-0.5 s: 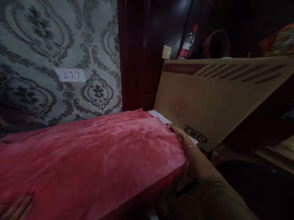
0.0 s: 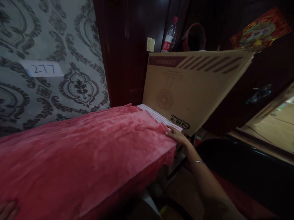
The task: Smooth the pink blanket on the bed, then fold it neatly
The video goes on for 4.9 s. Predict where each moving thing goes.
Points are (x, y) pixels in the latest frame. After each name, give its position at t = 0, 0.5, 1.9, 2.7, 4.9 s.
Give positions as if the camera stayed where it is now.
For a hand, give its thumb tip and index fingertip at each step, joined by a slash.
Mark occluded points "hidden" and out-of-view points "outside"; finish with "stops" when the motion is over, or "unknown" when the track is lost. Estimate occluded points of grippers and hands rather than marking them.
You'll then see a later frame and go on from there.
pink fleece blanket: (83, 156) (82, 158) (81, 159) (82, 156) (83, 168)
right hand: (165, 133)/(164, 126) (173, 136)/(171, 132) (177, 147)/(175, 155) (183, 107)/(183, 106) unknown

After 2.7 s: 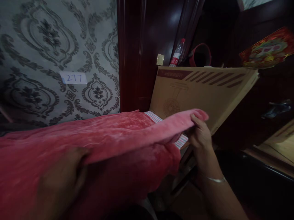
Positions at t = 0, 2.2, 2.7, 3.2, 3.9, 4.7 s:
pink fleece blanket: (101, 147) (95, 162) (90, 163) (83, 164) (101, 160) (101, 162)

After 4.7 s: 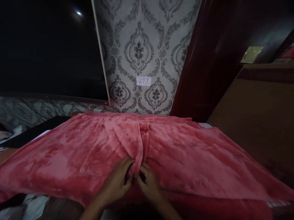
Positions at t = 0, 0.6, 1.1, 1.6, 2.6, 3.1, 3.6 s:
pink fleece blanket: (154, 153) (151, 151) (152, 155) (157, 154) (152, 158) (150, 152) (144, 150)
left hand: (128, 176)/(135, 165) (106, 180)/(113, 172) (108, 163)/(111, 160) (139, 133)/(138, 138) (143, 162)/(147, 149) (107, 137)/(115, 132) (62, 122)/(63, 119)
right hand: (136, 176)/(131, 174) (150, 156)/(147, 154) (153, 140)/(155, 136) (151, 142)/(151, 139) (154, 142)/(154, 139) (154, 144)/(153, 142) (151, 145)/(152, 144)

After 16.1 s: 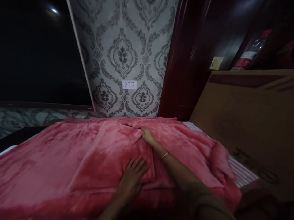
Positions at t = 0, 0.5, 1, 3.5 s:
left hand: (138, 182)/(149, 165) (137, 182)/(149, 166) (142, 180)/(153, 167) (134, 146)/(140, 139)
right hand: (141, 135)/(136, 128) (139, 123)/(138, 125) (144, 120)/(144, 121) (142, 144)/(138, 140)

